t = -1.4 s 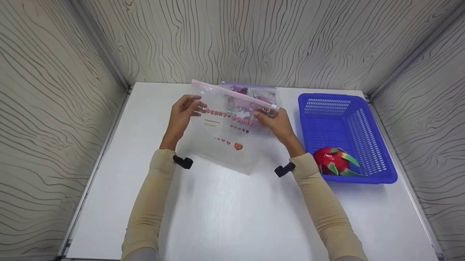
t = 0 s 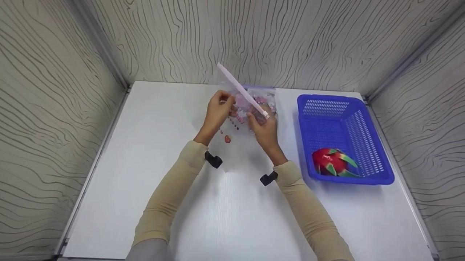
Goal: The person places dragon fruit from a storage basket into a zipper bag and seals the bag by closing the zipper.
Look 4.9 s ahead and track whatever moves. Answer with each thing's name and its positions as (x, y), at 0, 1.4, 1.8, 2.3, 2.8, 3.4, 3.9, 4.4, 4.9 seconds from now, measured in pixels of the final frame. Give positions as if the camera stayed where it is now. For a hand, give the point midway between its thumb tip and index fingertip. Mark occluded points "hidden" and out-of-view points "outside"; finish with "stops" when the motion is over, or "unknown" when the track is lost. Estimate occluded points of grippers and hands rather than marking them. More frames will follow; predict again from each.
clear zipper bag with pink seal: (232, 112) (230, 110) (229, 111) (234, 110) (236, 113) (236, 116) (235, 120) (233, 123) (232, 124)
left hand: (239, 103) (241, 104) (244, 109) (252, 114) (248, 113) (248, 116) (244, 116) (234, 113) (222, 110)
right hand: (255, 117) (242, 126) (254, 115) (254, 114) (249, 118) (250, 119) (253, 118) (259, 119) (261, 121)

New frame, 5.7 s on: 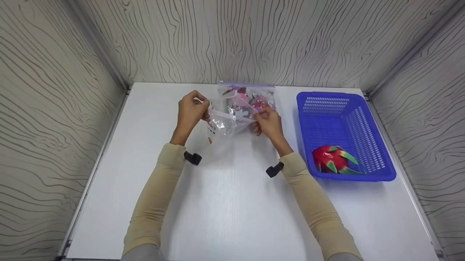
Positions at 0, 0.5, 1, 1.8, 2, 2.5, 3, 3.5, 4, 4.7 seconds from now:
clear zipper bag with pink seal: (227, 125) (224, 126) (220, 126) stops
right hand: (260, 120) (253, 124) (256, 121) (272, 116) (278, 115) (291, 116) (303, 117) (311, 119) (318, 123) (325, 129)

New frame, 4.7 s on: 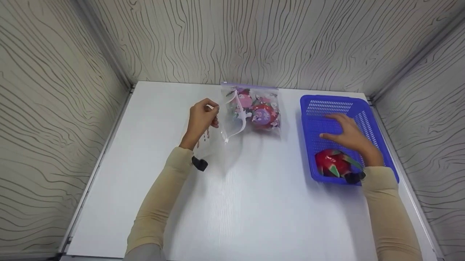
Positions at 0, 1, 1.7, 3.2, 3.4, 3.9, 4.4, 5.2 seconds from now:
right hand: (328, 133) (331, 151) (329, 159) (333, 159) (333, 159) (334, 160) (337, 159) (338, 155)

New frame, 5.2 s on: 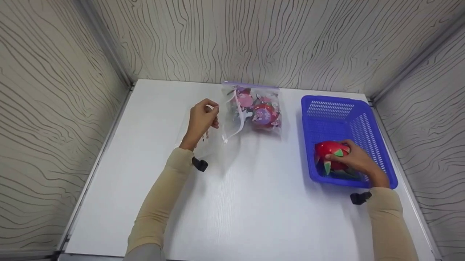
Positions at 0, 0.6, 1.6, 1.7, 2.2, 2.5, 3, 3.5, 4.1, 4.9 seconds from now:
red dragon fruit: (333, 156) (332, 144) (327, 130) (327, 129) (322, 124) (318, 121) (312, 117) (305, 116) (297, 113) (285, 112)
right hand: (338, 156) (339, 144) (334, 129) (333, 129) (327, 124) (324, 121) (318, 118) (311, 116) (302, 115) (290, 114)

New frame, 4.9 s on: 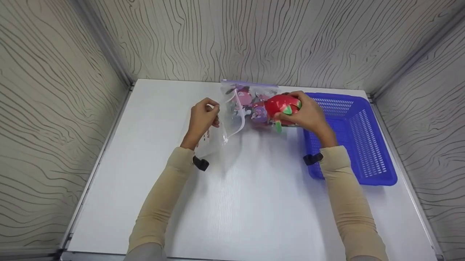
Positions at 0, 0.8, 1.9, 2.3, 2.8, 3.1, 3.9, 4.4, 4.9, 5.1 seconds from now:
clear zipper bag with pink seal: (219, 129) (221, 129) (221, 129) (220, 129) (219, 129) (218, 129) (208, 130) (206, 129) (204, 128) (203, 126)
red dragon fruit: (283, 109) (272, 109) (259, 112) (254, 113) (251, 115) (248, 116) (242, 120) (240, 123) stops
left hand: (225, 113) (227, 113) (229, 113) (229, 113) (230, 113) (231, 113) (233, 115) (236, 117) stops
right hand: (288, 112) (276, 113) (263, 115) (259, 116) (255, 118) (252, 120) (246, 124) (244, 127) stops

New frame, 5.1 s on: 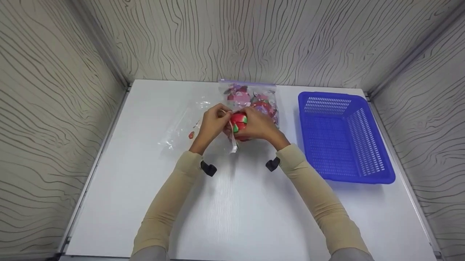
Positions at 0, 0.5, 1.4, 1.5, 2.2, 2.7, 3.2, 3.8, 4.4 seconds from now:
clear zipper bag with pink seal: (201, 127) (200, 126) (202, 130) (202, 131) (202, 137) (203, 138) (200, 139) (200, 140) (200, 143)
red dragon fruit: (238, 125) (237, 127) (237, 130) (236, 130) (234, 135) (232, 138) (231, 140) (231, 143) (231, 145)
left hand: (237, 119) (238, 120) (238, 124) (238, 124) (237, 124) (236, 125) (235, 127) (237, 131) (239, 134)
right hand: (241, 130) (241, 132) (243, 130) (243, 130) (240, 136) (240, 137) (241, 141) (242, 145) (244, 145)

